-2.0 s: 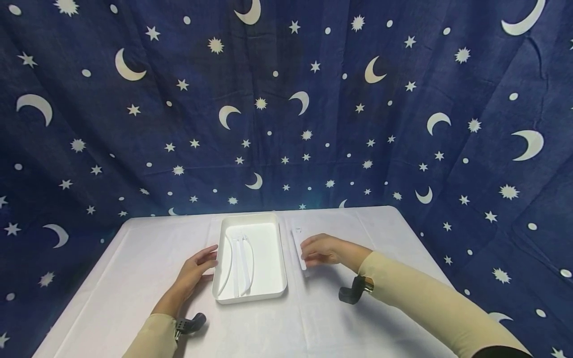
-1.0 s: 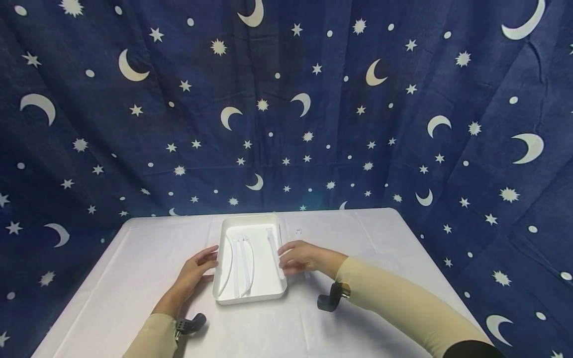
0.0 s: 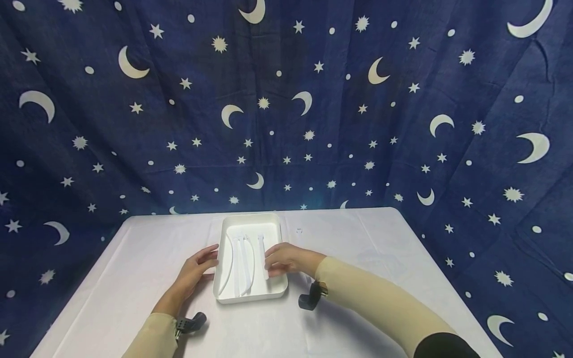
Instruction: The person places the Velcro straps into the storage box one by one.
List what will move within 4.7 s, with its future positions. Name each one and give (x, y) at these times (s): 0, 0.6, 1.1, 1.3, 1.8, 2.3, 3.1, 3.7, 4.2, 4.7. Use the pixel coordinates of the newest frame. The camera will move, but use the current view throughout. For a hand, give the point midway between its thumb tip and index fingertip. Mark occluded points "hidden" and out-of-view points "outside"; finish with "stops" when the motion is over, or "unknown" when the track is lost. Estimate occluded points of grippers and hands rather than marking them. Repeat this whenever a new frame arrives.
right hand: (266, 266) (262, 272) (263, 274) (264, 273) (291, 244) (313, 254) (308, 263) stops

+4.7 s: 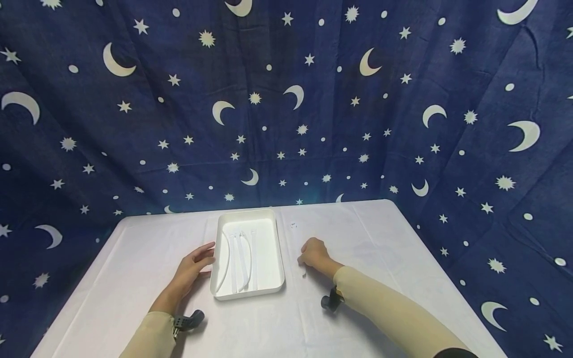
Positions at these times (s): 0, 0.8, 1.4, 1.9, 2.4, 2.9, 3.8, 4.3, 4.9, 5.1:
white Velcro strap: (298, 250) (298, 249) (297, 247) (297, 244) (296, 242) (297, 242) (293, 241) (283, 242) (270, 246) (264, 247)
right hand: (304, 260) (304, 258) (304, 258) (305, 258) (304, 255) (303, 253) (300, 248) (290, 251) (275, 256) (268, 260)

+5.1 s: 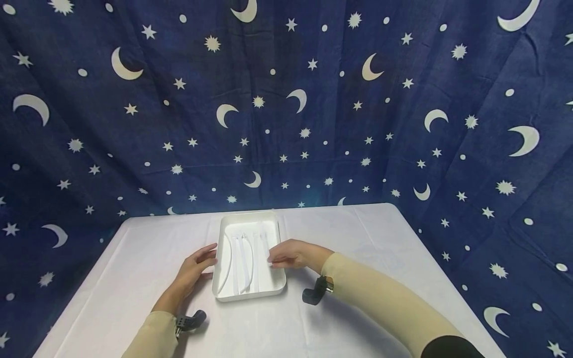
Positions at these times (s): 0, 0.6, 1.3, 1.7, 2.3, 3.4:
white Velcro strap: (266, 249) (262, 252) (260, 254) (260, 256) stops
right hand: (270, 261) (264, 265) (264, 270) stops

